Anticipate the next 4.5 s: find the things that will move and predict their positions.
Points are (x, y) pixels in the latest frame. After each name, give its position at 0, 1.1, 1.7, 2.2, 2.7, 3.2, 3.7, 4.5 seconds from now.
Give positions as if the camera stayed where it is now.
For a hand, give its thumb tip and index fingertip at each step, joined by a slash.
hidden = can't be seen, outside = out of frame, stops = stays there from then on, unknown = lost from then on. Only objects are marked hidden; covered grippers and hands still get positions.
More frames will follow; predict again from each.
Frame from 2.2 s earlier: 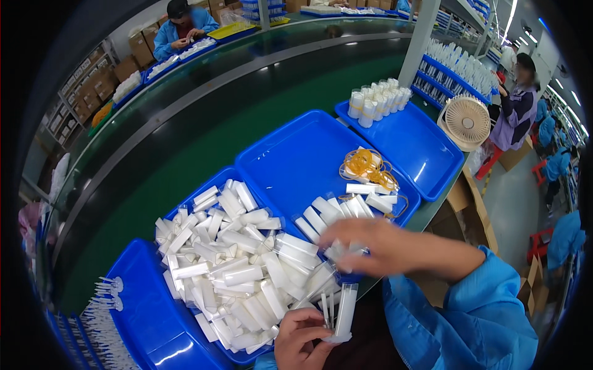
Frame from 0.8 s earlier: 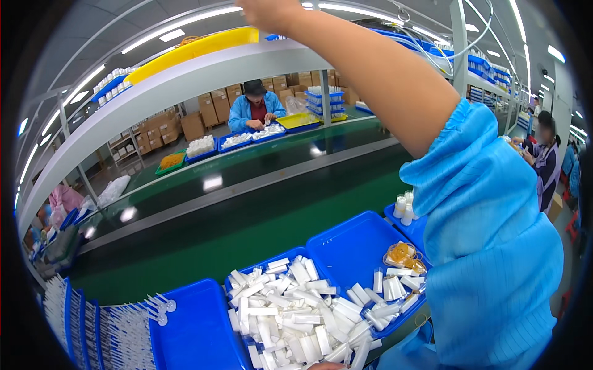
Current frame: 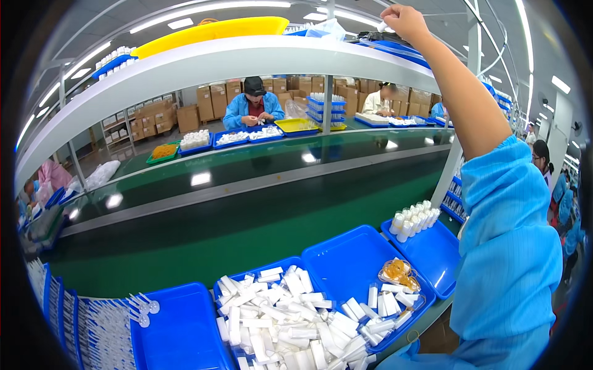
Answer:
white and clear plastic tube: hidden (355, 369) (366, 363) (364, 361) (362, 362) (360, 362) (368, 361) outside
white and clear plastic tube: (372, 296) (373, 299) (370, 328) (371, 334) (372, 365) (357, 365) (358, 355) (359, 364)
white and clear plastic tube: hidden hidden (375, 299) (375, 299) (375, 299) (360, 291) (372, 324) (381, 336)
right hand: (389, 17)/(384, 15) (379, 296)/(372, 294) (371, 327)/(358, 313) (372, 333)/(371, 329) (374, 368)/(365, 359) (364, 297)/(360, 288) (366, 329)/(357, 327) (374, 350)/(374, 345)

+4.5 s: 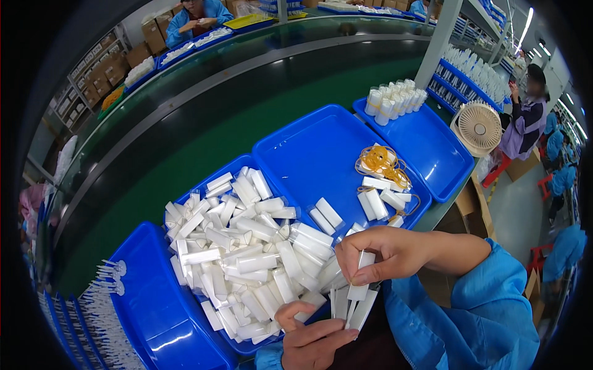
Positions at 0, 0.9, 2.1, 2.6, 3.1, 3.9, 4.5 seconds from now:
white four-pronged plastic base: (345, 328) (336, 335) (336, 328) (345, 336) (343, 346) (325, 347) (283, 337)
white and clear plastic tube: (363, 310) (351, 300) (347, 302) (358, 316) hidden hidden hidden
white and clear plastic tube: (339, 303) (325, 302) (318, 296) (328, 304) hidden hidden hidden
white and clear plastic tube: (360, 276) (342, 307) (328, 299) (340, 305) hidden hidden hidden
white and clear plastic tube: hidden hidden (341, 261) (359, 282) (357, 319) hidden hidden
yellow rubber band: hidden hidden hidden hidden hidden (363, 162) (332, 264)
left hand: (335, 332)/(348, 334) (339, 332)/(327, 329) (336, 328)/(336, 326) (344, 336)/(345, 336) (349, 350)/(265, 290) (355, 355)/(344, 336) (324, 323)/(303, 317)
right hand: (356, 286)/(355, 278) (358, 283)/(350, 261) (335, 263)/(318, 246) (355, 288)/(352, 277) (354, 328)/(350, 319) (378, 174)/(372, 168) (339, 255)/(337, 247)

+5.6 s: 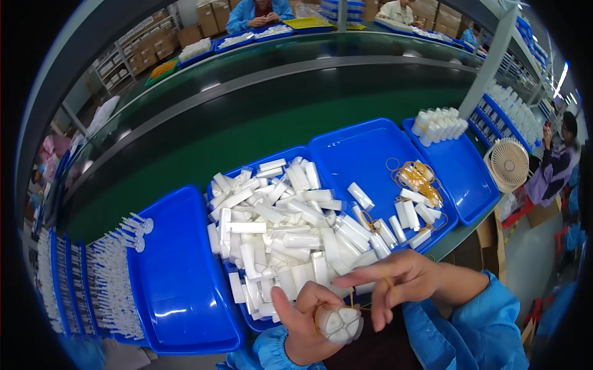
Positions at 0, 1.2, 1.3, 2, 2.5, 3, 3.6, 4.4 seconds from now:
white four-pronged plastic base: (335, 323) (455, 138) (464, 141) stops
white four-pronged plastic base: hidden hidden hidden (138, 241) (131, 233) (257, 339) (352, 315) (363, 320)
white and clear plastic tube: (360, 196) (360, 196) (360, 196) (360, 196) (353, 194) (376, 220) (372, 249) (388, 272)
left hand: (358, 319)/(274, 285) (228, 340)/(166, 312) (184, 308)/(150, 283) (139, 261)/(133, 240) (133, 243)/(130, 235) (270, 338)/(251, 340) (354, 316)/(355, 313) (356, 325)/(366, 324)
right hand: (384, 303)/(348, 270) (451, 141)/(457, 128) (465, 138)/(470, 128) (460, 135)/(470, 125) (354, 204)/(355, 186) (372, 228)/(365, 215) (373, 238)/(351, 223) (389, 259)/(385, 259)

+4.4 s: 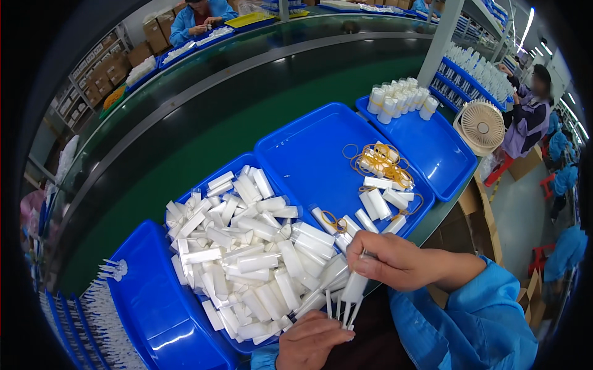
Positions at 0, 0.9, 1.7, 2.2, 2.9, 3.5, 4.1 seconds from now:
white and clear plastic tube: (357, 282) (343, 302) (354, 299) (365, 317) (346, 301) (358, 297) (352, 298)
white and clear plastic tube: (366, 221) (365, 219) (343, 267) (369, 289) (339, 305) (335, 293) (328, 293)
white and clear plastic tube: (351, 227) (351, 227) (351, 227) (351, 227) (351, 224) (349, 245) (351, 263)
left hand: (338, 336)/(348, 335) (342, 332)/(328, 326) (333, 326)/(335, 323) (344, 337)/(348, 335) (344, 333)/(334, 328) (336, 326)/(340, 324) (340, 323)/(344, 321)
right hand: (356, 267)/(353, 265) (366, 232)/(362, 209) (350, 265)/(334, 262) (380, 308)/(364, 298) (358, 234)/(354, 217) (350, 236)/(337, 227) (350, 264)/(343, 251)

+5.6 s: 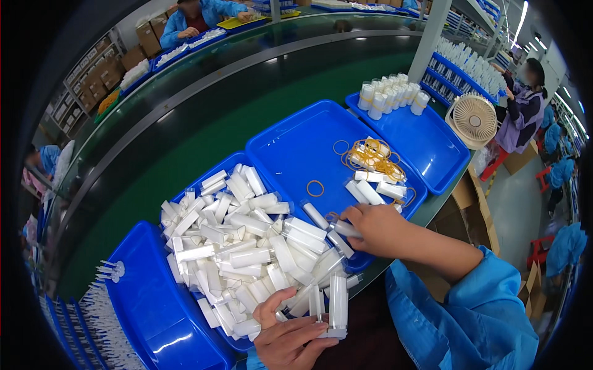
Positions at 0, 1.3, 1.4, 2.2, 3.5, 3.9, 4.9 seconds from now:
white four-pronged plastic base: (332, 334) (342, 325) (344, 328) (331, 330) (297, 341) (295, 339) (285, 350)
white and clear plastic tube: (341, 301) (355, 297) (356, 299) hidden hidden hidden hidden
white and clear plastic tube: (316, 302) (326, 292) (327, 294) hidden hidden hidden hidden
white and clear plastic tube: (348, 229) (349, 264) (350, 264) (338, 301) hidden hidden hidden
yellow rubber band: (341, 147) (341, 147) (341, 147) (341, 147) (341, 147) (339, 139) (335, 269)
left hand: (333, 337)/(321, 328) (342, 327)/(344, 322) (343, 326)/(344, 322) (341, 324)/(286, 304) (334, 346)/(316, 307) (338, 339)/(319, 327) (330, 334)/(265, 287)
right hand: (353, 238)/(350, 218) (344, 261)/(342, 246) (344, 261)/(343, 248) (332, 298)/(328, 286) (342, 298)/(288, 269) (339, 145)/(339, 140) (364, 226)/(361, 265)

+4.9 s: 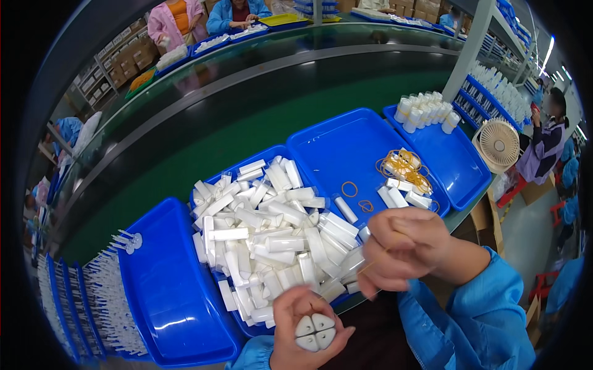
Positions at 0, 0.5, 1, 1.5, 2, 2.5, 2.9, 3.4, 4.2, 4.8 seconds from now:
white four-pronged plastic base: (315, 334) (283, 330) (366, 292) (442, 123) stops
yellow rubber band: (385, 252) (329, 320) hidden hidden hidden hidden hidden hidden hidden hidden
white four-pronged plastic base: hidden hidden hidden (130, 248) (135, 246) (127, 245) (253, 346) (349, 321) (356, 329) (357, 330)
white and clear plastic tube: (346, 209) (346, 209) (346, 209) (346, 209) (346, 209) (347, 201) (364, 224) (366, 251) (382, 281) (373, 312)
left hand: (350, 327)/(296, 274) (324, 320)/(246, 270) (335, 359)/(301, 321) (143, 284)/(135, 271) (138, 257)/(135, 245) (131, 251)/(127, 243) (258, 353)/(237, 344) (349, 322)/(344, 318) (347, 328)/(348, 327) (360, 331)/(351, 319)
right hand: (406, 219)/(399, 254) (394, 286)/(357, 287) (377, 303)/(360, 286) (442, 122)/(445, 111) (424, 121)/(426, 106) (347, 209)/(340, 188) (367, 234)/(360, 212) (366, 228)/(360, 233) (384, 269)/(380, 266) (377, 309)/(374, 298)

